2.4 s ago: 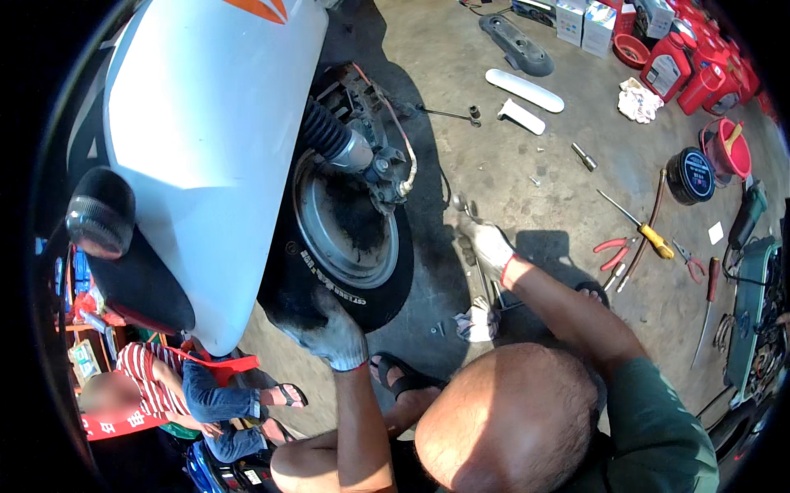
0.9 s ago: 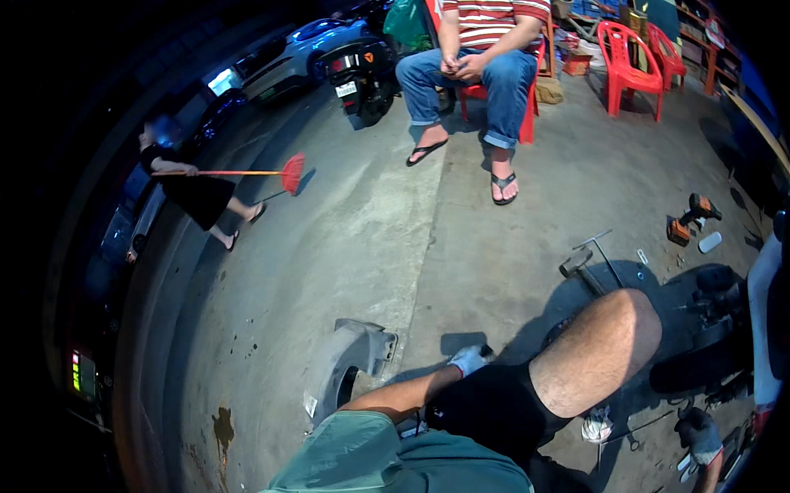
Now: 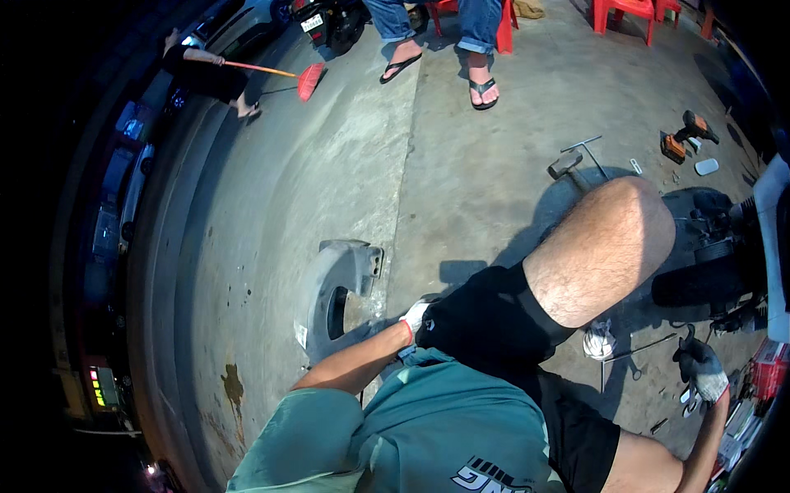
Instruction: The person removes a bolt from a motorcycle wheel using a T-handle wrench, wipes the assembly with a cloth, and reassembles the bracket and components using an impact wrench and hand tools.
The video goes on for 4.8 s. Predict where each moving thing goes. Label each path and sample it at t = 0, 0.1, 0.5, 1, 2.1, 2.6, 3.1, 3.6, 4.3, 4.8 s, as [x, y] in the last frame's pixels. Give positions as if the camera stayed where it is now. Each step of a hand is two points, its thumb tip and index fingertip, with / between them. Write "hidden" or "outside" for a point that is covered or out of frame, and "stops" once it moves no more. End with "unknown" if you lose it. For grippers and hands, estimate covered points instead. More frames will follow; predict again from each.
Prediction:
silver open-end wrench: [686, 346] [683, 346] [681, 338] hidden [654, 332] [618, 294] [580, 278] [577, 263] stops
left hand: [446, 305]/[457, 303] [443, 303]/[452, 302] [451, 279]/[453, 276] [472, 285]/[477, 285] [476, 273]/[475, 269] [457, 196]/[451, 181] [511, 205]/[505, 195] [515, 216]/[508, 208] [516, 160]/[508, 156] [503, 83]/[494, 82]
right hand: [684, 357]/[679, 354] [682, 355]/[679, 352] [678, 346]/[675, 344] [684, 336]/[682, 333] [645, 358]/[645, 359] [599, 320]/[595, 323] [556, 311]/[558, 314] [495, 406]/[498, 410] [473, 313]/[472, 322] [470, 298]/[471, 305]

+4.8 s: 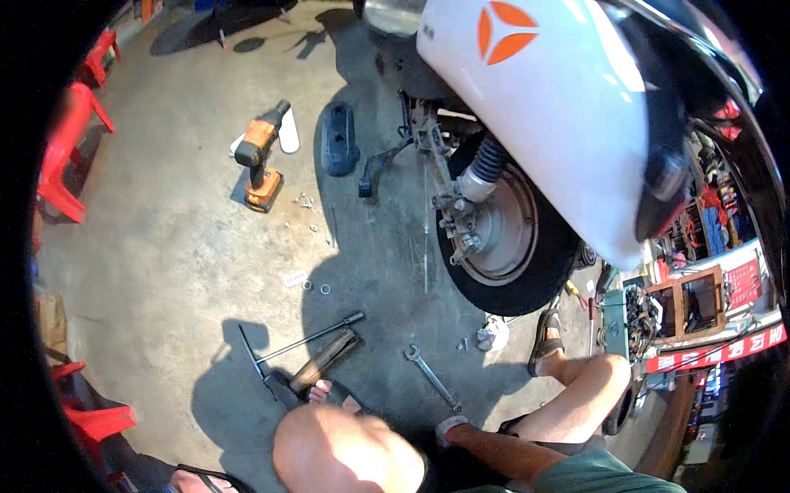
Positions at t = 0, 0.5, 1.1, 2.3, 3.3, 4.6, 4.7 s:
scooter wheel with black tire: [504, 228] [504, 228] [494, 246] [505, 225] stops
left hand: [181, 435]/[179, 440] [218, 447]/[219, 452] [226, 411]/[231, 404] [438, 178]/[452, 182] [438, 179]/[450, 184] [393, 224]/[400, 225] [396, 241]/[399, 239]
right hand: [438, 438]/[440, 433] [451, 401]/[456, 400] [549, 253]/[565, 236] [567, 256]/[597, 242] [567, 262]/[596, 243] [563, 256]/[585, 236] [562, 254]/[584, 234]

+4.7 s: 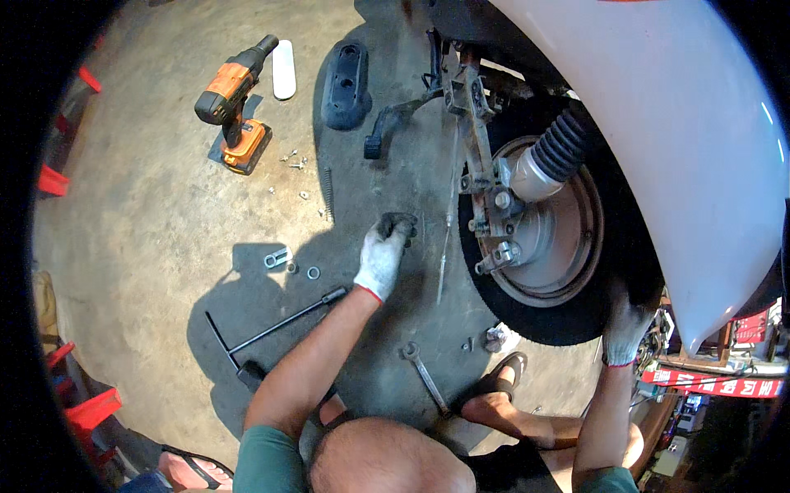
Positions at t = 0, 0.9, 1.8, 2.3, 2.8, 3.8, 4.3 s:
scooter wheel with black tire: [548, 222] [548, 222] [555, 222] [555, 221] [554, 222] [537, 246] [537, 246]
left hand: [408, 223]/[412, 220] [477, 240]/[467, 211] [485, 242]/[476, 210] [478, 240]/[476, 211] [477, 245]/[472, 212] [250, 287]/[243, 278] [366, 253]/[371, 225]
right hand: [613, 280]/[641, 261] [648, 305]/[639, 276] [551, 302]/[538, 290] [544, 302]/[531, 290] [548, 305]/[536, 294] [476, 343]/[477, 338] [444, 320]/[438, 320]

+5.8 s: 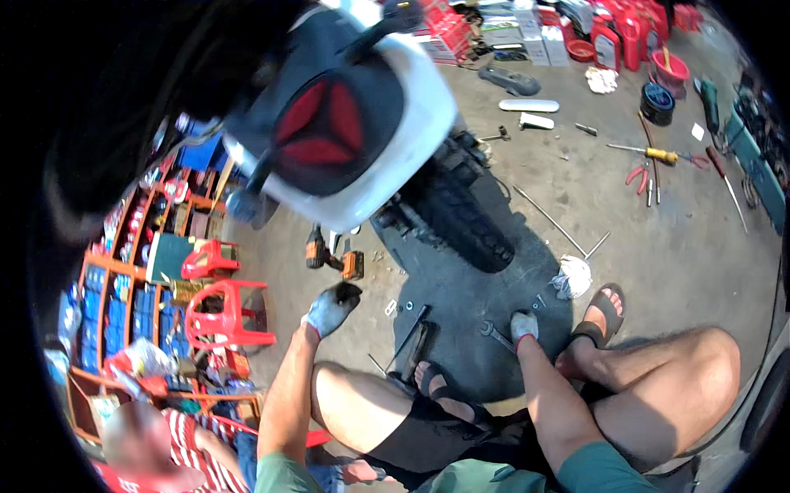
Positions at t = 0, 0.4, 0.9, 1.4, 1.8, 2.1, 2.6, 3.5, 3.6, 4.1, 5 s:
slotted metal axle bracket: [390, 308] [390, 308] [390, 308] [390, 308] [390, 308] [390, 317] [386, 325] [410, 310] [405, 312] [417, 329] [417, 307]
left hand: [353, 309]/[354, 303] [328, 302]/[331, 293] [404, 330]/[405, 325] [409, 329]/[408, 330] [400, 330]/[393, 327] [395, 329]/[386, 320] [386, 323]/[390, 322] [417, 321]/[410, 321] [412, 321]/[415, 321] [423, 339]/[428, 331] [415, 299]/[423, 296]
right hand: [513, 322]/[515, 319] [531, 326]/[527, 326] [542, 339]/[549, 337] [559, 341]/[563, 339] [575, 340]/[575, 337] [574, 342]/[576, 341] [572, 338]/[572, 337] [560, 337]/[561, 335] [548, 336]/[550, 334] [420, 318]/[422, 318] [465, 325]/[463, 318]

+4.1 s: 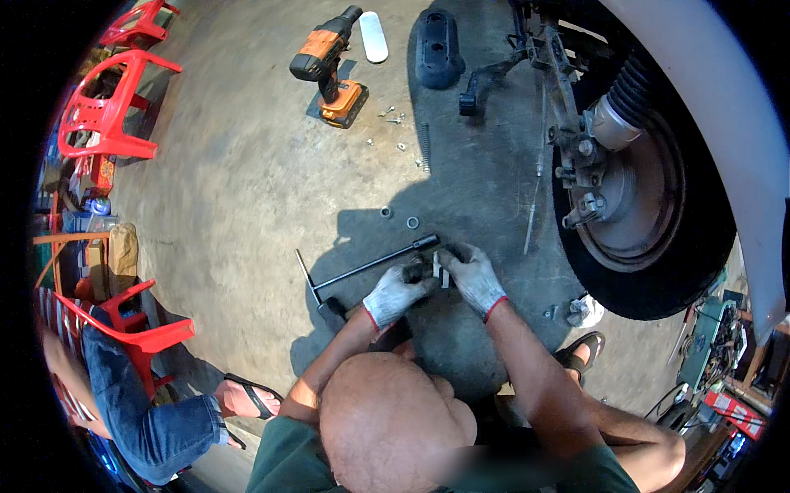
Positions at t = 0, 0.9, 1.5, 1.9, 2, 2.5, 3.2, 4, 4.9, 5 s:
slotted metal axle bracket: [439, 269] [478, 249] [559, 162] [563, 166] stops
left hand: [434, 282]/[437, 268] [476, 232]/[481, 232] [571, 164]/[543, 165] [568, 157]/[542, 160] [568, 157]/[540, 160] [565, 158]/[540, 159] [568, 158]/[546, 165] [563, 185]/[555, 162] [397, 230]/[395, 216] [403, 227]/[404, 218]
right hand: [445, 250]/[440, 246] [497, 295]/[499, 285] [523, 304]/[526, 293] [523, 304]/[527, 294] [523, 304]/[528, 294] [522, 305]/[526, 296] [521, 306]/[526, 296] [519, 306]/[524, 297] [528, 305]/[531, 294] [528, 306]/[531, 295]

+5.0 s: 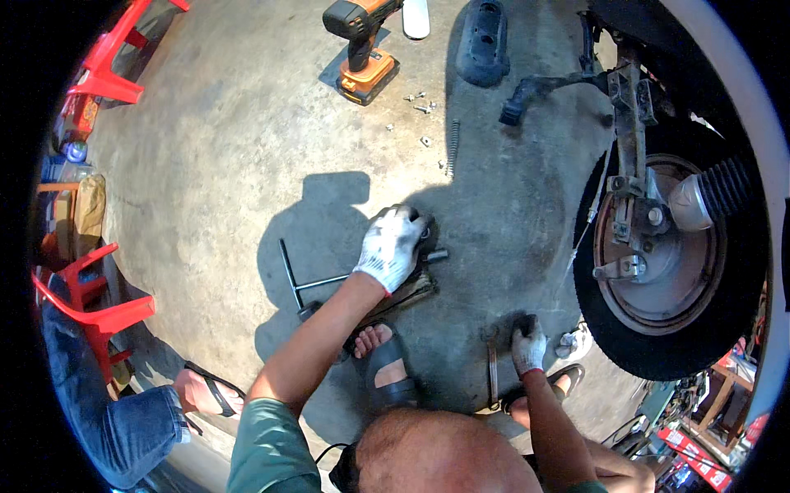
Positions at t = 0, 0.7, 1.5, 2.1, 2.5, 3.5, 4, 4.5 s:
metal ring washer: [425, 232] [591, 224] hidden hidden hidden hidden hidden hidden
steel axle nut: [397, 215] [397, 215] [389, 213] [595, 224] [600, 225] stops
left hand: [411, 235]/[414, 225] [599, 237]/[595, 211] [386, 225]/[390, 204] [604, 236]/[593, 215] [606, 239]/[600, 217] [619, 241]/[610, 218] [614, 247]/[607, 217] [616, 246]/[605, 212]

